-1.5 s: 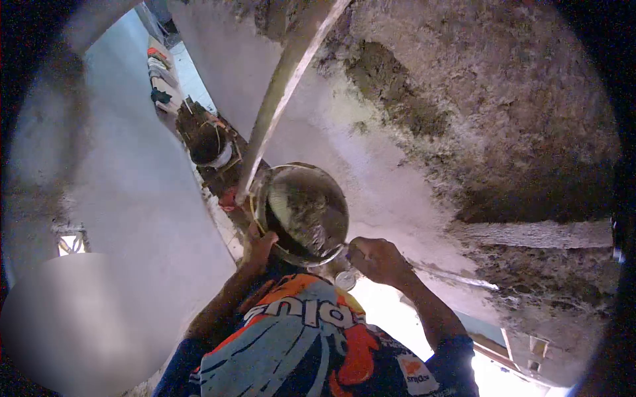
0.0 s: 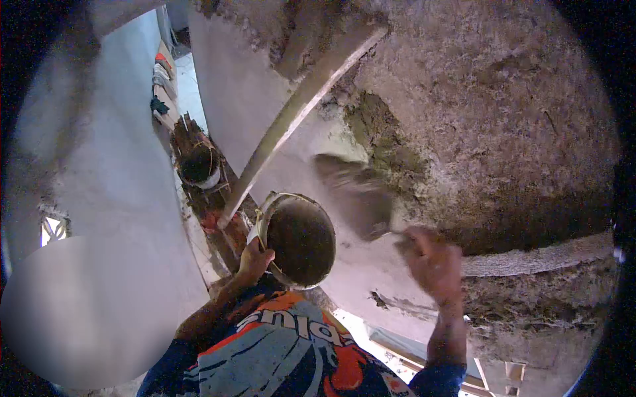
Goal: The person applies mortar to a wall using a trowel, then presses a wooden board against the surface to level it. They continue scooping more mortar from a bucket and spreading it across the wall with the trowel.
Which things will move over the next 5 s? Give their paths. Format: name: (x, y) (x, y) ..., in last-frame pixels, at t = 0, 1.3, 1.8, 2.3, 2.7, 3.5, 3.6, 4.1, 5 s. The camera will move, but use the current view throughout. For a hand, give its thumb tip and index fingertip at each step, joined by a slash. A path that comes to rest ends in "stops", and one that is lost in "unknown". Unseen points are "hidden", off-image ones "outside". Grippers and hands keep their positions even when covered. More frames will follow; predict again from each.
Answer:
white mortar bucket with yellow handle: (295, 240) (309, 257) (290, 242) (296, 242) (299, 241) (297, 247) (302, 246) (307, 260) (291, 250)
steel trowel with wooden handle: (362, 200) (302, 273) (331, 252) (385, 212) (432, 220) (446, 214) (380, 229) (299, 287) (458, 238)
left hand: (269, 249)/(263, 241) (283, 267)/(276, 258) (262, 253)/(259, 243) (270, 251)/(264, 244) (278, 249)/(272, 244) (279, 257)/(272, 251) (288, 254)/(279, 250) (292, 269)/(286, 262) (266, 257)/(259, 252)
right hand: (404, 248)/(409, 235) (311, 307)/(314, 302) (387, 290)/(381, 288) (405, 241)/(406, 235) (445, 247)/(452, 240) (431, 239)/(435, 231) (394, 269)/(398, 267) (314, 300)/(316, 298) (460, 260)/(457, 257)

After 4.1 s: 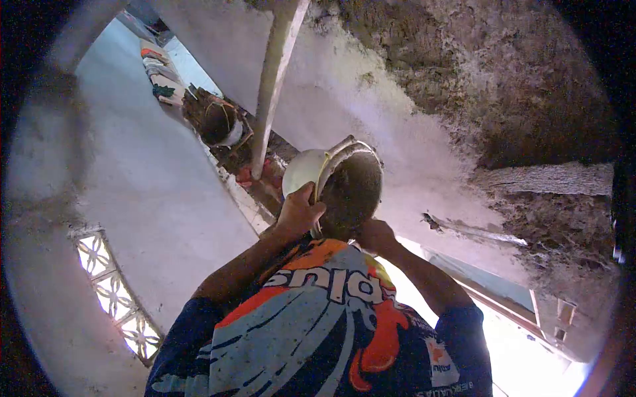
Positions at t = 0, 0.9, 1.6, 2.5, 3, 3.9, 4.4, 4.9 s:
white mortar bucket with yellow handle: (338, 189) (319, 180) (353, 175) (340, 90) (308, 123) (322, 126) (349, 110) (330, 128)
steel trowel with wooden handle: (340, 220) (508, 143) (349, 175) (313, 115) (469, 280) (324, 168) (317, 118) (495, 212)
left hand: (323, 202)/(315, 195) (292, 195)/(285, 191) (343, 156)/(338, 148) (320, 77)/(319, 78) (298, 101)/(301, 98) (321, 113)/(320, 106) (342, 86)/(338, 82) (324, 100)/(329, 98)
right hand: (359, 233)/(360, 229) (515, 172)/(511, 168) (358, 212)/(361, 202) (280, 151)/(280, 144) (398, 195)/(411, 210) (304, 190)/(312, 195) (276, 139)/(279, 143) (403, 162)/(412, 171)

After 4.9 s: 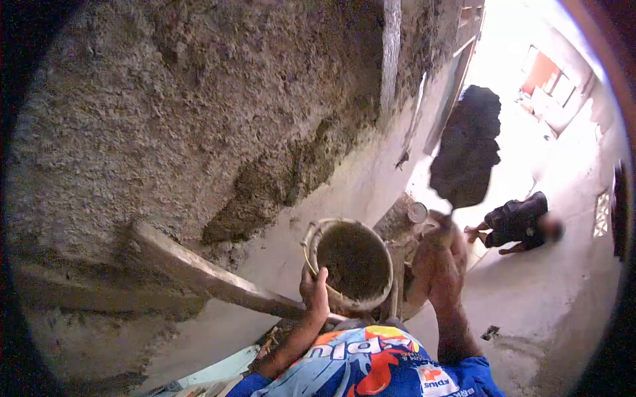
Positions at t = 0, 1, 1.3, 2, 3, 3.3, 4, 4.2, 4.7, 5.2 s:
white mortar bucket with yellow handle: (348, 264) (368, 257) (368, 264) (386, 260) (339, 281) (348, 268) (375, 255) (366, 246) (343, 282) (363, 272)
steel trowel with wooden handle: (463, 164) (355, 265) (373, 250) (366, 294) (376, 109) (322, 250) (355, 286) (352, 272) (461, 208) (333, 213)
left hand: (323, 268)/(316, 263) (346, 268)/(341, 265) (346, 262)/(341, 259) (369, 267)/(363, 266) (323, 286)/(316, 282) (316, 284)/(309, 281) (359, 273)/(350, 275) (331, 258)/(325, 259) (325, 282)/(322, 286) (325, 284)/(318, 283)
right hand: (433, 232)/(430, 221) (375, 288)/(375, 283) (386, 276)/(387, 271) (386, 320)/(385, 315) (331, 183)/(337, 176) (359, 307)/(358, 297) (374, 322)/(373, 320) (377, 316)/(374, 311) (388, 238)/(392, 229) (320, 256)/(322, 258)

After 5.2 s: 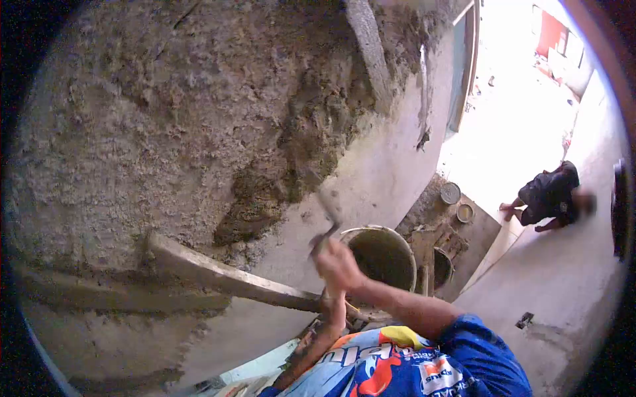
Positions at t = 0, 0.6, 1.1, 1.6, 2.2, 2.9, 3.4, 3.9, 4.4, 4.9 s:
white mortar bucket with yellow handle: (376, 263) (375, 284) (372, 266) (369, 287) (359, 260) (352, 260) (329, 242) (355, 278) (358, 264) (358, 255)
steel trowel with wooden handle: (328, 206) (269, 188) (229, 151) (310, 207) (365, 264) (357, 296) (340, 224) (345, 79) (374, 251) (358, 257)
left hand: (336, 277)/(332, 276) (351, 295)/(346, 293) (343, 285)/(337, 282) (344, 283)/(341, 279) (341, 265)/(336, 266) (334, 271)/(330, 271) (303, 263)/(299, 254) (328, 286)/(322, 282) (335, 271)/(331, 271) (341, 262)/(335, 262)
right hand: (318, 250)/(320, 252) (239, 232)/(242, 230) (218, 225)/(219, 229) (324, 245)/(329, 240) (387, 273)/(388, 267) (387, 302)/(377, 296) (371, 277)/(355, 270) (345, 165)/(351, 155) (394, 282)/(394, 277) (383, 278)/(385, 267)

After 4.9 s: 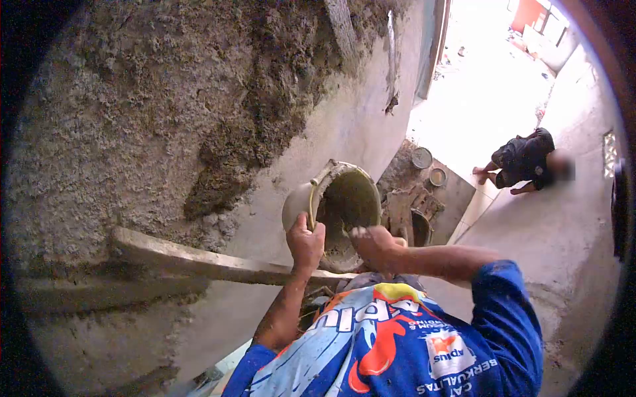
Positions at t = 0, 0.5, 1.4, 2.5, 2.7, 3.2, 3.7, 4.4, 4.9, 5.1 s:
white mortar bucket with yellow handle: (335, 213) (339, 206) (319, 212) (354, 224) (366, 219) (416, 172) (488, 157) (496, 163) (487, 147) (482, 142)
steel trowel with wooden handle: (335, 218) (372, 247) (346, 102) (321, 174) (350, 159) (469, 125) (526, 135) (532, 148) (524, 131) (517, 125)
long wooden leveling board: (219, 265) (219, 265) (219, 265) (219, 265) (219, 265) (219, 265) (248, 254) (269, 274) stops
left hand: (317, 222)/(312, 223) (345, 225)/(337, 227) (291, 229)/(289, 224) (337, 237)/(336, 235) (355, 236)/(351, 232) (316, 253)/(310, 253) (218, 249)/(207, 285) (211, 265)/(197, 287) (208, 265)/(198, 281) (205, 270)/(197, 282)
right hand: (363, 238)/(363, 227) (381, 258)/(372, 254) (373, 194)/(353, 192) (334, 228)/(334, 221) (348, 216)/(350, 212) (447, 147)/(448, 149) (500, 150)/(501, 147) (513, 154)/(514, 149) (508, 135)/(507, 136) (498, 136)/(499, 134)

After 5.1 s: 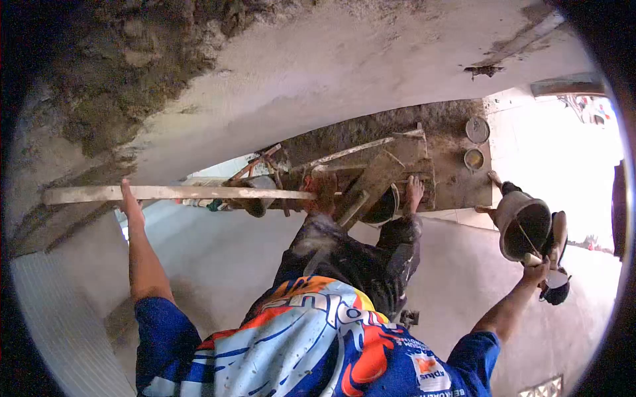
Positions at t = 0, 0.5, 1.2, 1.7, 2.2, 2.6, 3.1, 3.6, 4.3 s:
white mortar bucket with yellow handle: (523, 227) (476, 182) stops
steel trowel with wooden handle: (555, 279) (495, 186) (78, 230) (77, 162) (275, 150) (453, 202) (455, 197) (433, 186) (428, 190)
long wooden leveling board: (179, 193) (170, 192) (88, 236) (104, 207) (265, 149) (326, 138) (344, 129) stops
wooden plastering float: (368, 189) (368, 189) (368, 189) (368, 189) (368, 189) (368, 189) (368, 189) (368, 189) (333, 144)
left hand: (123, 179)/(123, 178) (130, 179)/(121, 186) (125, 215)/(118, 208) (95, 256)/(88, 233) (228, 161)/(218, 161) (300, 136)/(289, 136) (329, 120)/(313, 122) (360, 172)/(357, 167) (334, 181)/(330, 178)
right hand: (537, 251)/(540, 250) (461, 212)/(463, 206) (100, 269)/(90, 238) (117, 220)/(119, 202) (293, 182)/(294, 171) (419, 218)/(420, 218) (424, 219)/(427, 220) (412, 207)/(418, 207) (410, 217)/(415, 216)

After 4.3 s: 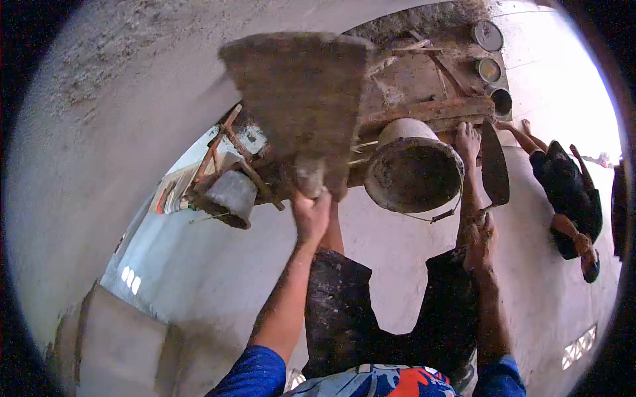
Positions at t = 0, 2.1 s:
steel trowel with wooden handle: (495, 167) (371, 231)
wooden plastering float: (301, 114) (288, 206)
left hand: (326, 186)/(316, 179) (301, 293)/(285, 280)
right hand: (472, 221)/(478, 212) (416, 208)/(405, 217)

